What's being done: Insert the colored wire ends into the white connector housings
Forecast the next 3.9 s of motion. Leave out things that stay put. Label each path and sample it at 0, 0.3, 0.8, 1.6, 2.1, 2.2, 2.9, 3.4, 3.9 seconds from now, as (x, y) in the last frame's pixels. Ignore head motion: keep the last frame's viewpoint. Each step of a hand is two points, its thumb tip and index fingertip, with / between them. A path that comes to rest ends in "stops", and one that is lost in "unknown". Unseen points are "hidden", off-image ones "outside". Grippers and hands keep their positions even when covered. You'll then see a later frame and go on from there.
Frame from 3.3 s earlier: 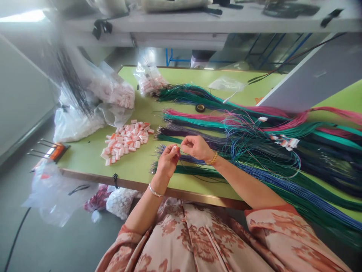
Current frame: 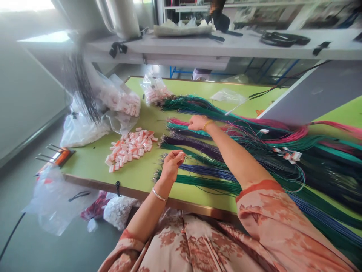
thin teal wire: (188, 125) (175, 122) (181, 144) (188, 153) (186, 156) (186, 156) (190, 156) stops
thin pink wire: hidden hidden hidden hidden hidden hidden hidden (189, 121) (178, 115)
right hand: (190, 128)/(191, 128) (177, 124)/(177, 126) (183, 145)/(184, 146) (189, 155)/(191, 158) (187, 156)/(187, 159) (187, 157)/(187, 159) (186, 127)/(185, 127) (190, 123)/(190, 123) (179, 116)/(180, 116)

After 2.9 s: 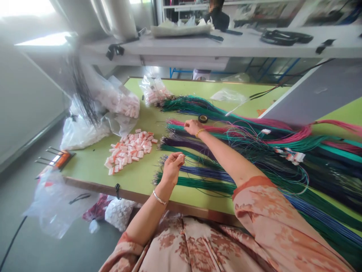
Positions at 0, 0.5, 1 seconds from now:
thin pink wire: hidden (189, 123) (178, 117)
right hand: (186, 128)/(185, 129) (190, 124)/(190, 125) (178, 118)/(180, 118)

